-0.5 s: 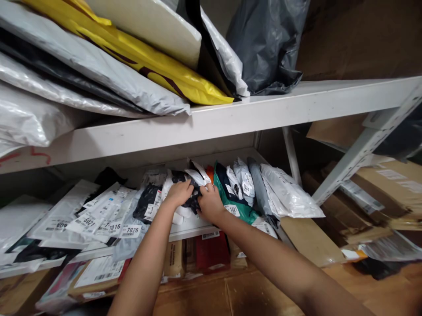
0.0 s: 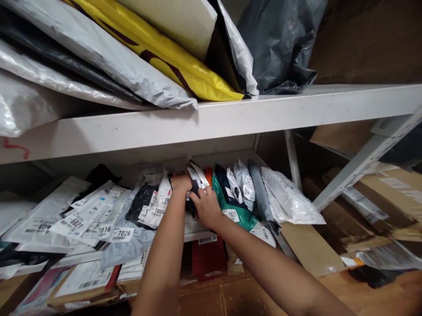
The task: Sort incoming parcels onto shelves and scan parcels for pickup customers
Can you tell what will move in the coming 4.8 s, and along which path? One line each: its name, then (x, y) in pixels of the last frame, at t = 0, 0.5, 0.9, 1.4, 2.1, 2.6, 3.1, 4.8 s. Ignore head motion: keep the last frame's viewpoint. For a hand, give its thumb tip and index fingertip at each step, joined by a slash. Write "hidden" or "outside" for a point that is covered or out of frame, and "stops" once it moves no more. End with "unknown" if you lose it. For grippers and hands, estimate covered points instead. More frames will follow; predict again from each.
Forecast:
small black plastic parcel: (191, 197) (192, 198) (192, 200) (195, 200) (202, 187) (195, 200) (185, 189) (221, 190)
small white labelled parcel: (193, 175) (183, 166) (175, 176) (166, 189) stops
large white plastic mailer: (291, 198) (291, 198) (291, 198) (291, 198) (291, 198) (291, 198) (291, 198) (297, 192)
left hand: (188, 178)/(187, 174) (186, 173)/(185, 171) (180, 189)/(181, 189) (190, 191)/(187, 179) (195, 207)/(195, 197) (198, 196)/(194, 194) (187, 182)/(181, 183) unknown
right hand: (197, 211)/(190, 194) (193, 214)/(197, 196) (194, 216)/(197, 198) (196, 209)/(197, 199) (202, 205)/(205, 196) (201, 216)/(196, 189) (218, 231)/(210, 215) (326, 204)/(322, 202)

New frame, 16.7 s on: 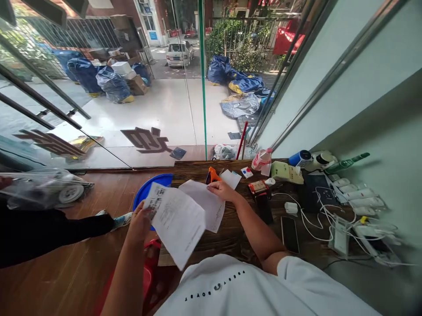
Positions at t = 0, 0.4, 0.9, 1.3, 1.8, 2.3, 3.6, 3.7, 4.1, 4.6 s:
printed paper form: (175, 223) (193, 203) (190, 193) (207, 190) (200, 191) (197, 187) (200, 183) (200, 183) (202, 182) (206, 183)
blank white paper sheet: (206, 204) (216, 202) (212, 201) (225, 181) (230, 178) (234, 199) (230, 208) (230, 208) (225, 233) (225, 235)
left hand: (154, 207)/(152, 202) (176, 201)/(168, 205) (175, 177)/(174, 176) (189, 201)/(187, 201) (189, 203)/(184, 202) (187, 209)/(182, 206) (194, 206)/(185, 200) (194, 206)/(185, 201) (196, 204)/(187, 200) (201, 204)/(193, 200)
right hand: (207, 188)/(208, 194) (225, 173)/(211, 181) (211, 208)/(208, 201) (230, 184)/(229, 186) (249, 168)/(246, 169) (256, 188)/(254, 187) (248, 193)/(245, 194) (247, 193)/(245, 194) (237, 221)/(237, 222) (234, 230)/(236, 230)

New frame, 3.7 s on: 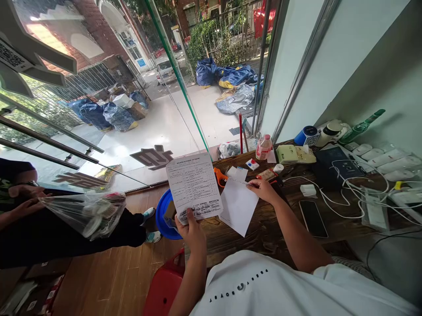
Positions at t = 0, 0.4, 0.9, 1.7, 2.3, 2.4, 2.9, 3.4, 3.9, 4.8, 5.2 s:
printed paper form: (194, 187) (196, 186) (200, 185) (217, 193) (216, 198) (212, 200) (189, 210) (182, 214) stops
blank white paper sheet: (238, 205) (241, 230) (243, 231) (244, 235) (243, 235) (243, 235) (239, 234) stops
left hand: (189, 209)/(183, 207) (191, 207)/(185, 205) (196, 207)/(190, 204) (218, 214)/(207, 215) (217, 224)/(207, 223) (212, 226)/(203, 225) (185, 238)/(177, 234) (176, 244)/(169, 239) (174, 247)/(165, 240) (175, 245)/(169, 240) (177, 244)/(170, 239)
right hand: (247, 186)/(246, 187) (249, 216)/(248, 217) (249, 226)/(251, 225) (249, 224)/(254, 224) (250, 225)/(254, 224) (249, 224)/(254, 224) (245, 224)/(251, 224) stops

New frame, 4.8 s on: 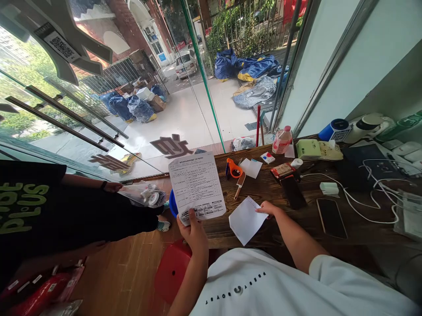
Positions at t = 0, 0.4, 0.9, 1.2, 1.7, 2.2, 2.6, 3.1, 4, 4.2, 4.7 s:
left hand: (191, 211)/(185, 207) (193, 210)/(187, 207) (194, 208)/(188, 205) (195, 208)/(188, 205) (196, 207)/(189, 204) (195, 207)/(188, 204) (194, 207)/(187, 203) (193, 207)/(186, 203) (196, 204)/(190, 202) (197, 204)/(191, 202) (200, 204)/(194, 202)

